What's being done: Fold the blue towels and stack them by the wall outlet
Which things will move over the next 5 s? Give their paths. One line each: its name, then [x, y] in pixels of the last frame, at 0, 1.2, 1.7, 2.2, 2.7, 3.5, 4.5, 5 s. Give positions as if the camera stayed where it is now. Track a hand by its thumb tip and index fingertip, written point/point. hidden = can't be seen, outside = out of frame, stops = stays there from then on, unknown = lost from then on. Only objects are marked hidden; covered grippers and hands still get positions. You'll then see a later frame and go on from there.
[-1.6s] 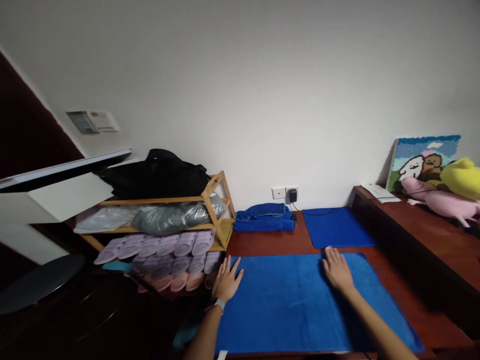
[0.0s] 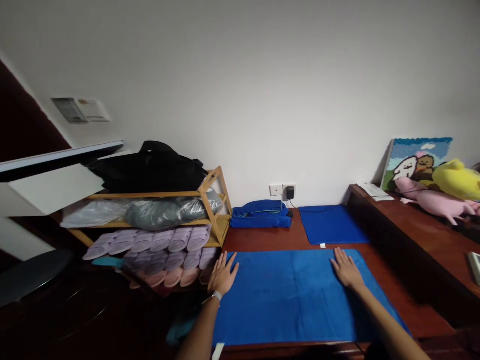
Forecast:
light blue towel: [297, 295] [296, 293] [299, 294] [298, 294] [299, 295] [307, 295] [304, 296] [303, 295]
right hand: [331, 261]/[334, 250] [369, 279]/[371, 267] [305, 305]/[306, 282] unknown

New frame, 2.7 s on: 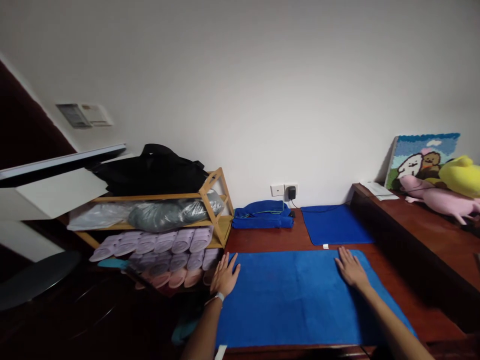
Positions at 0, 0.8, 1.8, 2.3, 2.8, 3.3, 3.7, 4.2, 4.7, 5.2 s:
light blue towel: [301, 296] [310, 296] [307, 297] [306, 295] [304, 296] [300, 294] [298, 292] [294, 288] [296, 287] [285, 296]
left hand: [238, 265]/[236, 253] [238, 266]/[234, 254] [237, 265]/[234, 253] [238, 265]/[234, 254] [238, 264]/[234, 253] [238, 264]/[234, 253] [237, 264]/[233, 252] [313, 278]/[313, 274] [406, 332]/[404, 323] [363, 315]/[357, 316]
right hand: [336, 259]/[338, 249] [251, 270]/[256, 256] [313, 262]/[318, 249] [287, 289]/[293, 272] unknown

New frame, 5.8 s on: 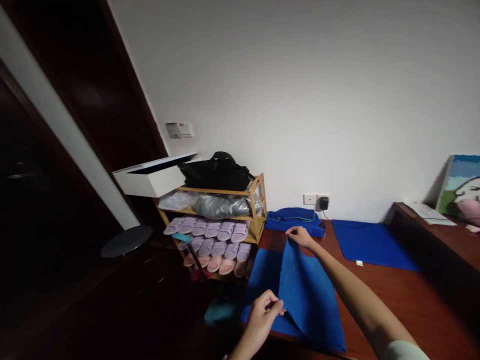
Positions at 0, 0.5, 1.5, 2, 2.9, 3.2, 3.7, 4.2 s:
light blue towel: [304, 293] [285, 295] [295, 295] [344, 294] [315, 294] [308, 290] [311, 295] [312, 297]
left hand: [284, 299]/[278, 308] [238, 319]/[242, 323] [247, 292]/[246, 289] [271, 252]/[265, 255] [303, 284]/[305, 274] [303, 300]/[296, 281] [301, 289]/[300, 273] [306, 301]/[299, 281]
right hand: [290, 235]/[286, 234] [262, 254]/[257, 252] [303, 241]/[301, 240] [397, 256]/[391, 251] [323, 308]/[325, 292] [328, 301]/[325, 281] [336, 290]/[341, 277] [339, 273]/[341, 262]

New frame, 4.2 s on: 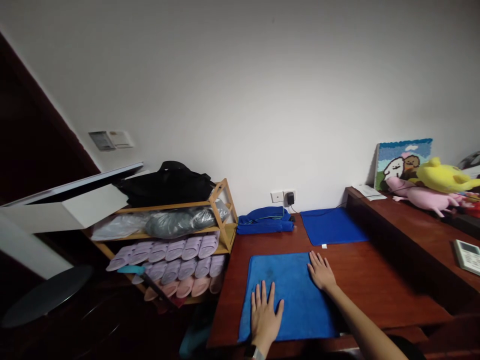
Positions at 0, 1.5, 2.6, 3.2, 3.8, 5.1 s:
left hand: [280, 300]/[272, 282] [285, 261]/[282, 250] [263, 268]/[256, 256] [305, 281]/[300, 266] [263, 289]/[254, 275] [258, 301]/[250, 282]
right hand: [308, 263]/[310, 252] [308, 261]/[309, 250] [308, 269]/[309, 257] [309, 272]/[309, 259] [310, 276]/[312, 263] [315, 295]/[315, 279]

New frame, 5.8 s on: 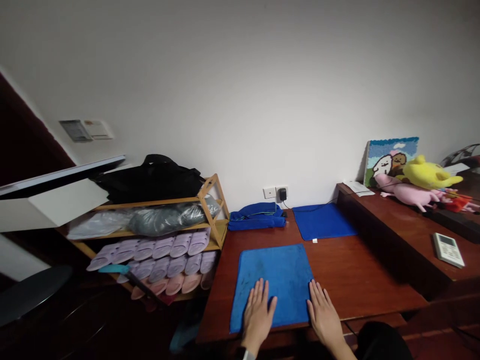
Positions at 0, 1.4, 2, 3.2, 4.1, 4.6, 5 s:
left hand: [275, 300]/[268, 280] [257, 271]/[248, 260] [264, 260]/[259, 249] [267, 262]/[260, 252] [268, 265]/[261, 253] [254, 286]/[248, 270] [242, 288]/[238, 272]
right hand: [306, 301]/[307, 283] [300, 268]/[303, 257] [296, 254]/[297, 244] [296, 254]/[298, 244] [301, 274]/[303, 261] [299, 275]/[301, 262] [309, 244]/[308, 235]

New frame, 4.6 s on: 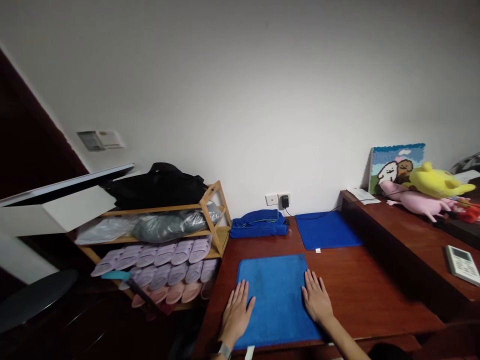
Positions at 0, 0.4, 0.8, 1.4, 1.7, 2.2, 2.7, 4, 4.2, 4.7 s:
light blue towel: [275, 298] [268, 292] [268, 293] [260, 297] [258, 298] [254, 300] [249, 302] [341, 288] [340, 288] [338, 292]
dark blue folded towel: [327, 230] [327, 230] [328, 231] [343, 292] [344, 297] [356, 322] [356, 322] [356, 322] [356, 322] hidden
left hand: [254, 297]/[249, 280] [242, 299]/[238, 281] [243, 298]/[238, 281] [232, 303]/[231, 287] [225, 340]/[230, 318] [211, 356]/[219, 335] unknown
right hand: [301, 287]/[304, 272] [312, 254]/[312, 244] [317, 256]/[318, 245] [325, 340]/[323, 317] [325, 346]/[324, 322] [299, 344]/[289, 326] [303, 323]/[289, 315] [407, 315]/[401, 312] [407, 329]/[399, 327] [367, 313]/[363, 301]

